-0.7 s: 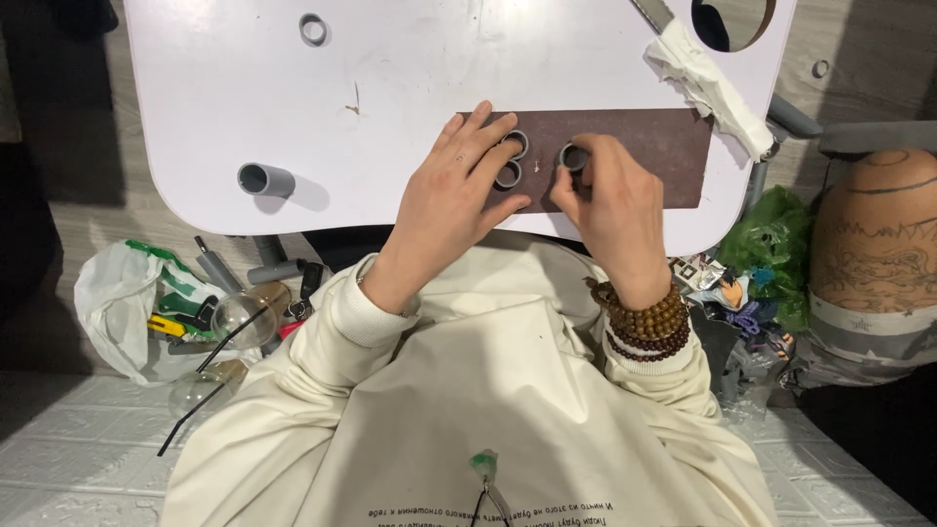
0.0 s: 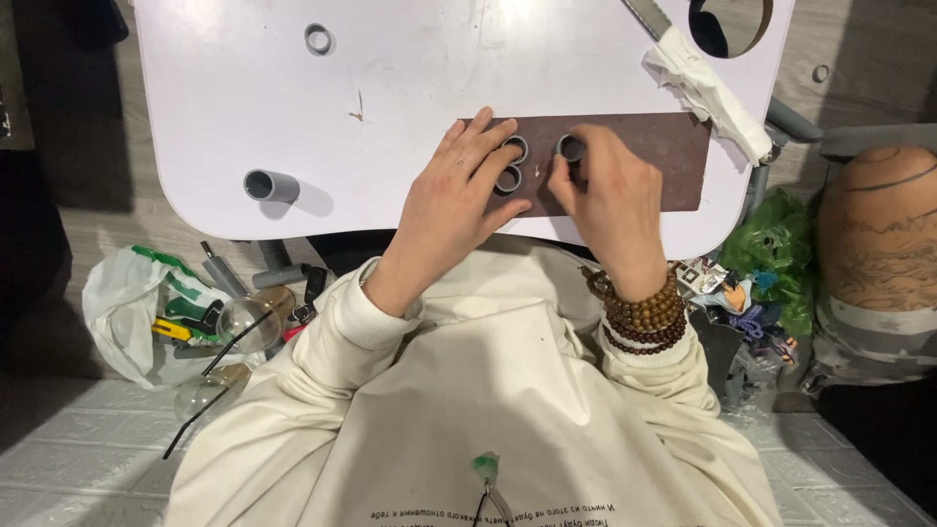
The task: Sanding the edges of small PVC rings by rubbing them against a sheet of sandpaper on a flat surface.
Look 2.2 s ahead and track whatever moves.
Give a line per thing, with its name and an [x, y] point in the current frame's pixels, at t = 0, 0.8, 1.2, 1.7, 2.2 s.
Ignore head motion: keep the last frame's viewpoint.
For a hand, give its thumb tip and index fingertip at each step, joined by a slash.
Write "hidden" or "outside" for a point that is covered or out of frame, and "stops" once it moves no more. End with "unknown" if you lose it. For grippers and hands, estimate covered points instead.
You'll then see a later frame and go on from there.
short gray PVC ring: [571, 149] [573, 177] [578, 154] [597, 150] [595, 155]
right hand: [560, 160]/[571, 135] [565, 181]/[571, 158] [569, 158]/[579, 135] [584, 157]/[599, 135] [585, 158]/[598, 138]

